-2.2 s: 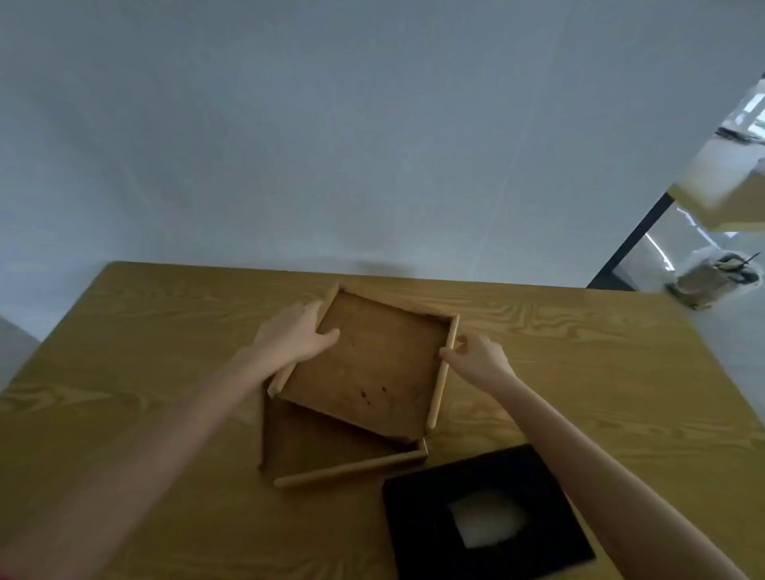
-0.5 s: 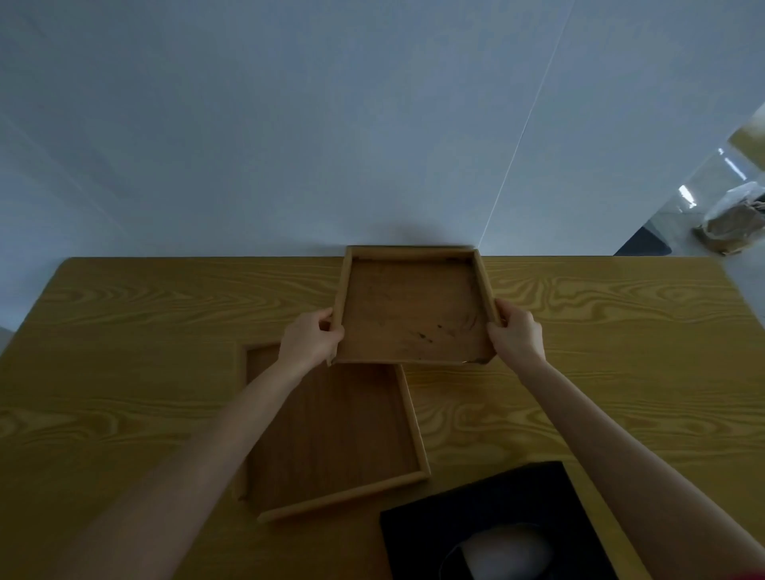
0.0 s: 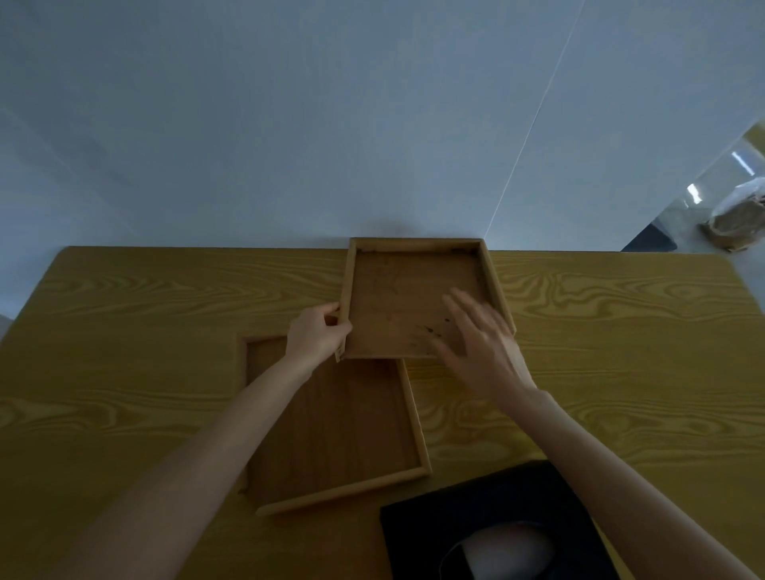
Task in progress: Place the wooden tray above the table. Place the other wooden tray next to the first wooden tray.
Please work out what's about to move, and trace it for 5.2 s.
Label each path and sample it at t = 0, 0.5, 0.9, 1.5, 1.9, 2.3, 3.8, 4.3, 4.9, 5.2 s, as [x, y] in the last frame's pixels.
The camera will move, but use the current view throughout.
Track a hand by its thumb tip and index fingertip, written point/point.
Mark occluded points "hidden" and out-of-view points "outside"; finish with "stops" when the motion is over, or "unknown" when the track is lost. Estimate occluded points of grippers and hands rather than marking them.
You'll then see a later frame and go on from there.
square wooden tray with four rims: [331, 416] [331, 416] [332, 415] [269, 420] [265, 420] [266, 420] [259, 401] [273, 341] [279, 303] [264, 307]
left hand: [351, 317]/[338, 299] [334, 308]/[334, 294] [310, 326]/[325, 303] [242, 331]/[273, 311] [238, 334]/[264, 311] [238, 336]/[265, 311] [210, 503]/[230, 475] [228, 412]/[242, 393] [240, 368]/[253, 346] [250, 395]/[249, 349]
right hand: [435, 339]/[448, 294] [440, 367]/[424, 340] [440, 365]/[425, 340] [440, 365]/[421, 342] [433, 371]/[414, 345] [432, 381]/[414, 352] [302, 511]/[290, 497] [311, 427]/[298, 412] [307, 372]/[301, 353] [294, 408]/[299, 359]

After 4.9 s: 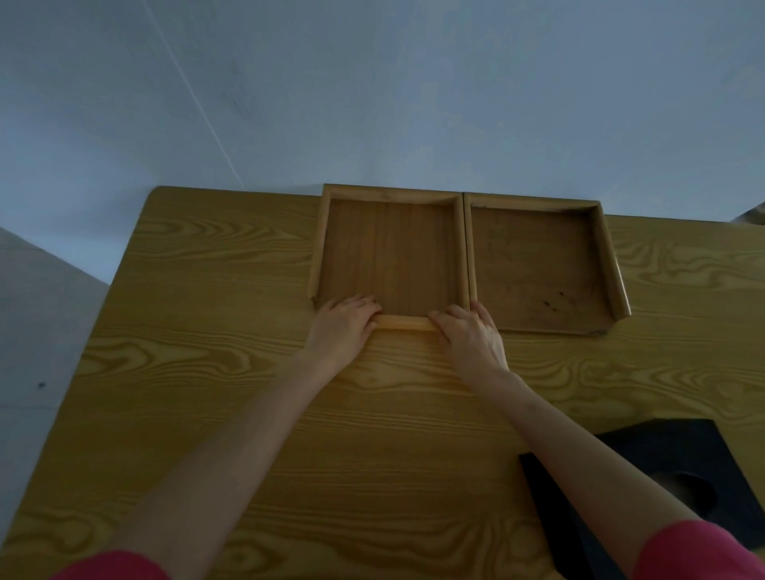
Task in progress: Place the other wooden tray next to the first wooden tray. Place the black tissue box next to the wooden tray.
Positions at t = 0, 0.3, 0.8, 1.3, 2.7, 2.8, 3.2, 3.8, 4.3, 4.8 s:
black tissue box: [651, 495] [651, 495] [651, 495] [646, 499] [330, 442] [321, 439] [310, 437] [307, 434] [225, 343] [200, 266]
left hand: [378, 318]/[381, 298] [407, 345]/[395, 299] [539, 446]/[488, 384] [653, 525]/[539, 451] [278, 438]/[213, 378] [266, 434]/[204, 374] [247, 435]/[212, 387] [208, 452]/[216, 424] [122, 353]/[126, 334] [106, 265]/[114, 252]
right hand: [442, 325]/[430, 306] [449, 359]/[450, 312] [583, 445]/[602, 384] [702, 488]/[742, 440] [382, 433]/[420, 408] [369, 432]/[408, 407] [358, 436]/[396, 399] [372, 443]/[384, 422] [291, 357]/[306, 332] [249, 281]/[274, 256]

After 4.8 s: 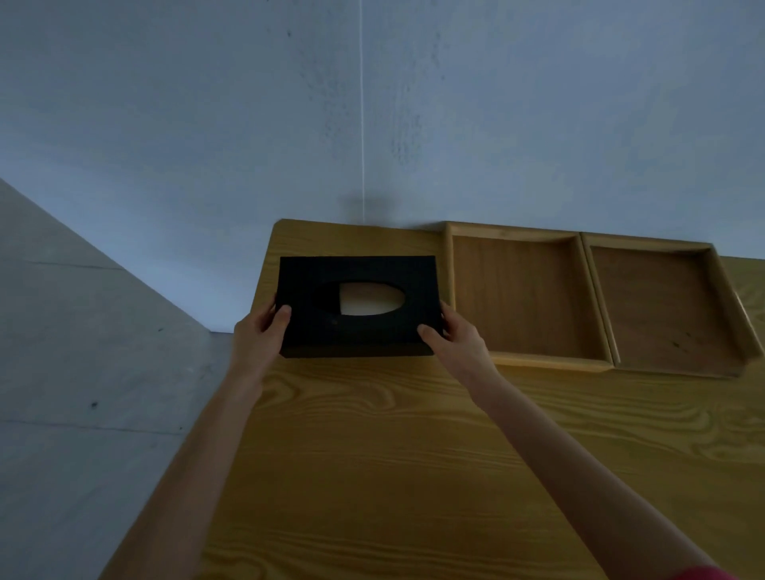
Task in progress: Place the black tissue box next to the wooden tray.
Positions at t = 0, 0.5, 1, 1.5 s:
black tissue box: [359, 304] [350, 296] [350, 293] [337, 246]
left hand: [287, 303]/[281, 288] [291, 296]/[276, 271] [333, 329]/[306, 287] [318, 272]/[297, 233]
right hand: [419, 321]/[429, 295] [406, 313]/[420, 284] [400, 331]/[400, 288] [384, 277]/[382, 238]

